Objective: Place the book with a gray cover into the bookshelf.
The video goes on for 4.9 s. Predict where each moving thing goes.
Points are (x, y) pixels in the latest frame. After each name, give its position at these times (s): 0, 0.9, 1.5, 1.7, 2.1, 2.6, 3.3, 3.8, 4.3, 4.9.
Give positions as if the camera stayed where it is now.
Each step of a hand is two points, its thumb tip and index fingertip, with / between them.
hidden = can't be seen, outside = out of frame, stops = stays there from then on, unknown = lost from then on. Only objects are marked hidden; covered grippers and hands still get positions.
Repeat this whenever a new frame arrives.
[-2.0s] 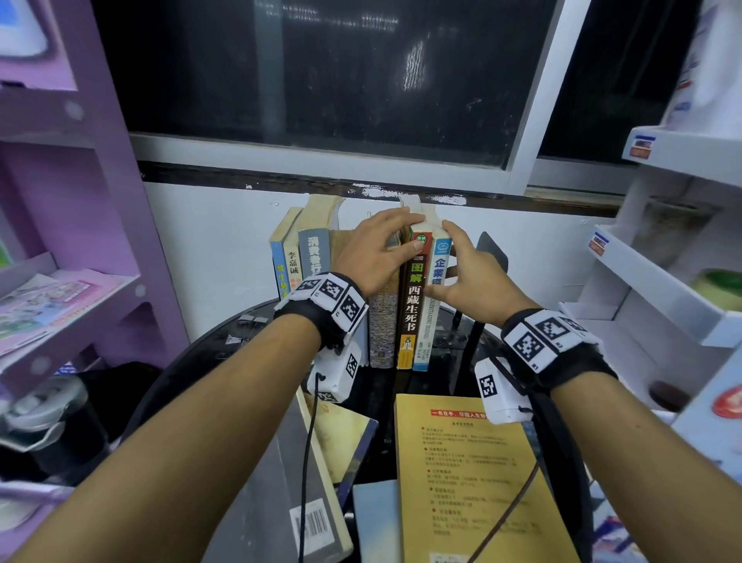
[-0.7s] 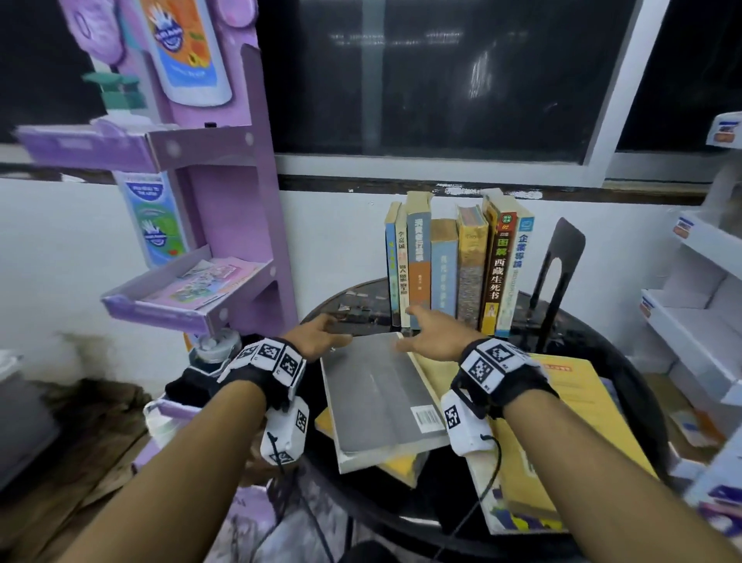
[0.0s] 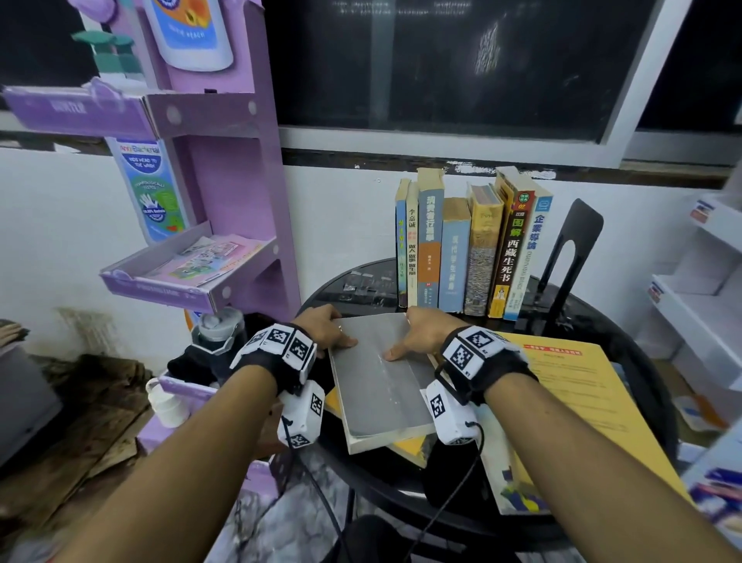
gray book: (383, 377) (389, 348) (399, 297) (398, 302) (397, 307) (480, 304) (604, 296) (591, 258) (556, 253) (545, 260)
left hand: (356, 343)/(340, 321) (361, 302)/(358, 274) (390, 246)/(381, 231) (384, 248)/(378, 232) (392, 240)/(386, 232) (473, 226)/(472, 216) (548, 191)/(537, 173) (554, 199)/(547, 177) (535, 210)/(539, 190) (532, 209)/(538, 188)
right hand: (385, 354)/(406, 331) (390, 329)/(416, 276) (410, 261)/(430, 235) (415, 261)/(416, 241) (413, 263)/(404, 238) (499, 246)/(490, 224) (624, 239)/(622, 225) (613, 214)/(614, 209) (562, 214)/(567, 206) (540, 220)/(544, 199)

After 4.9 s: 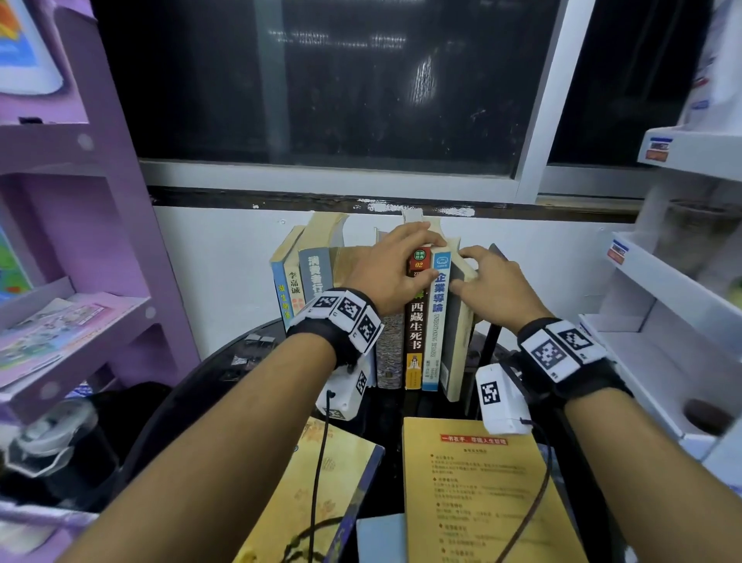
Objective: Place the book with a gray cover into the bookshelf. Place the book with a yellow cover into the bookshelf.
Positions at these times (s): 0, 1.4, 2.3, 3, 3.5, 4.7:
yellow book with text and barcode: (485, 497) (485, 497) (485, 497) (485, 497) (489, 514) (487, 461)
left hand: (435, 268)/(441, 241) (436, 267)/(442, 240) (435, 270)/(441, 237) (440, 355)/(432, 314) (455, 460)/(422, 402) (462, 405)/(447, 349)
right hand: (448, 277)/(453, 250) (440, 323)/(442, 254) (443, 329)/(458, 246) (479, 415)/(487, 356) (498, 484)/(501, 403) (511, 443)/(520, 379)

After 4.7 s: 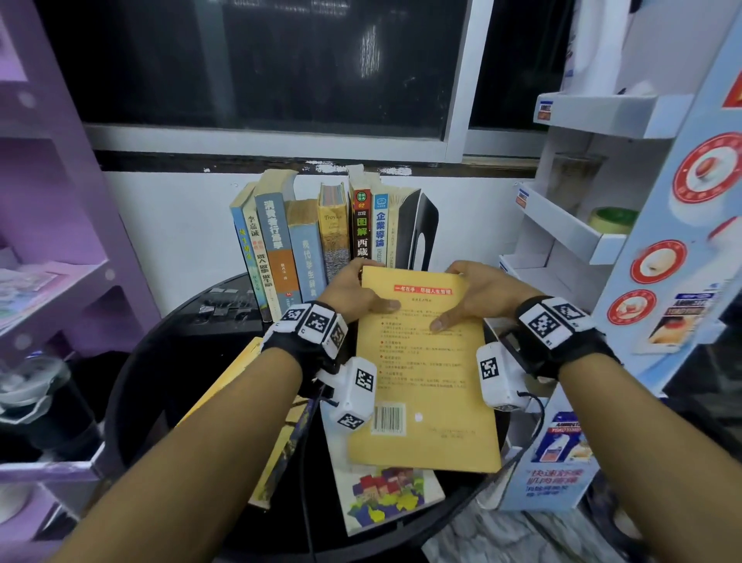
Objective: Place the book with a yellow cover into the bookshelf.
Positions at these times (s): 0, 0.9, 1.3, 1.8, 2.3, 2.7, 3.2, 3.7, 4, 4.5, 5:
yellow book with text and barcode: (424, 366) (400, 304) (426, 315) (455, 280) (431, 253) (418, 243) (407, 239) (398, 240) stops
left hand: (396, 308)/(384, 270) (379, 229)/(374, 212) (400, 212)/(397, 200) (401, 189)/(389, 162) (399, 215)/(392, 184) (391, 214)/(388, 184) (392, 216)/(389, 186) (391, 216)/(382, 176) (389, 217)/(377, 183) stops
right hand: (431, 328)/(439, 288) (416, 264)/(405, 211) (444, 247)/(435, 204) (463, 216)/(465, 175) (437, 202)/(444, 170) (419, 195)/(427, 173) (404, 190)/(410, 173) (386, 195)/(396, 173) (392, 236)/(394, 175) (392, 248)/(394, 179) (392, 247)/(395, 176)

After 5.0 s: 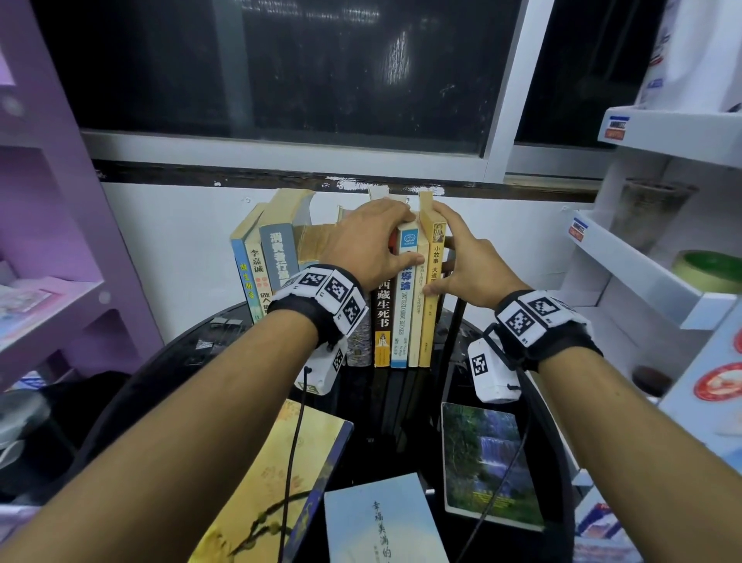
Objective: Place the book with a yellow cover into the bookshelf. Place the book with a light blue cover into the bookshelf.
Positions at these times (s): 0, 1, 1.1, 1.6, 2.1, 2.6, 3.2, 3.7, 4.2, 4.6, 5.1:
yellow book with text and barcode: (431, 284) (445, 295) stops
light blue book: (383, 524) (383, 524) (383, 524) (402, 518) (403, 517) (400, 452) (430, 391) (481, 351) (466, 332) (450, 328) (449, 328)
left hand: (424, 256)/(411, 217) (388, 399)/(390, 350) (382, 438)/(383, 388) outside/(362, 487) outside/(359, 483) (386, 472)/(368, 398) (425, 342)/(406, 322) (446, 228)/(437, 203) (445, 243)/(438, 204) (437, 250)/(436, 206) (436, 250)/(435, 206)
right hand: (422, 290)/(431, 205) (417, 426)/(418, 353) (412, 464)/(410, 389) outside/(401, 477) outside/(400, 475) (409, 500)/(418, 405) (455, 349)/(445, 342) (504, 306)/(498, 304) (478, 294)/(475, 286) (446, 304)/(444, 277) (438, 340)/(443, 268)

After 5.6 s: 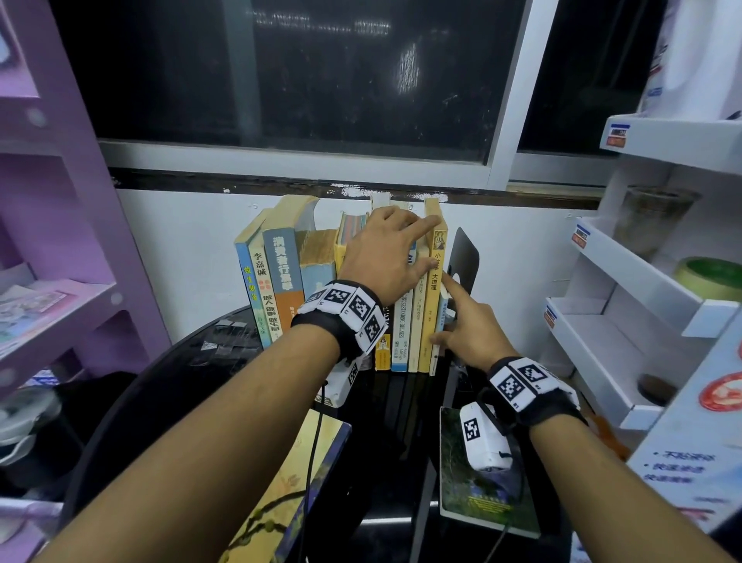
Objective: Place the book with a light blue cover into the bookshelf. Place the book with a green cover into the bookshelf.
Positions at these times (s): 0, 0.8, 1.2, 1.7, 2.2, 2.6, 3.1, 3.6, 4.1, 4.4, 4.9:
green waterfall book: (485, 476) (485, 476) (485, 476) (485, 476) (493, 485) (494, 485) (488, 475) (453, 435) (473, 396) (475, 369) (457, 344)
left hand: (435, 255)/(432, 212) (436, 256)/(434, 211) (433, 271)/(436, 225) (469, 400)/(459, 354) (478, 478)/(459, 403) (472, 477)/(460, 403) (469, 438)/(467, 389) (439, 395)/(440, 348) (430, 267)/(427, 239) (455, 242)/(440, 205) (445, 258)/(436, 216)
right hand: (430, 335)/(439, 270) (431, 334)/(443, 265) (448, 354)/(454, 300) (487, 436)/(494, 385) (488, 475)/(493, 411) (493, 483)/(495, 418) (488, 461)/(501, 399) (460, 391)/(456, 362) (481, 353)/(470, 325) (482, 337)/(471, 314) (448, 335)/(447, 296)

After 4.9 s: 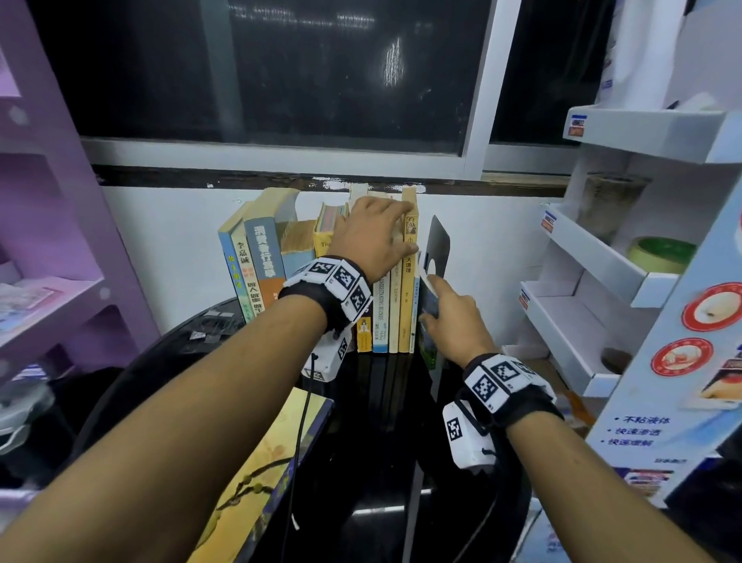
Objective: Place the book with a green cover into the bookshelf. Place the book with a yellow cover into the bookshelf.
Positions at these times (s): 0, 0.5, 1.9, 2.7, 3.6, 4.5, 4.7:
green waterfall book: (428, 319) (423, 315) (420, 311) (421, 312) (410, 321) stops
left hand: (417, 242)/(408, 203) (409, 244)/(406, 201) (407, 243)/(405, 202) (364, 263)/(368, 238) (242, 406)/(233, 364) (229, 483)/(235, 397) (231, 476)/(232, 393)
right hand: (422, 314)/(421, 278) (415, 319)/(415, 272) (413, 315)/(416, 268) (411, 316)/(419, 281) (267, 413)/(314, 361) (253, 495)/(304, 424) (275, 482)/(305, 411)

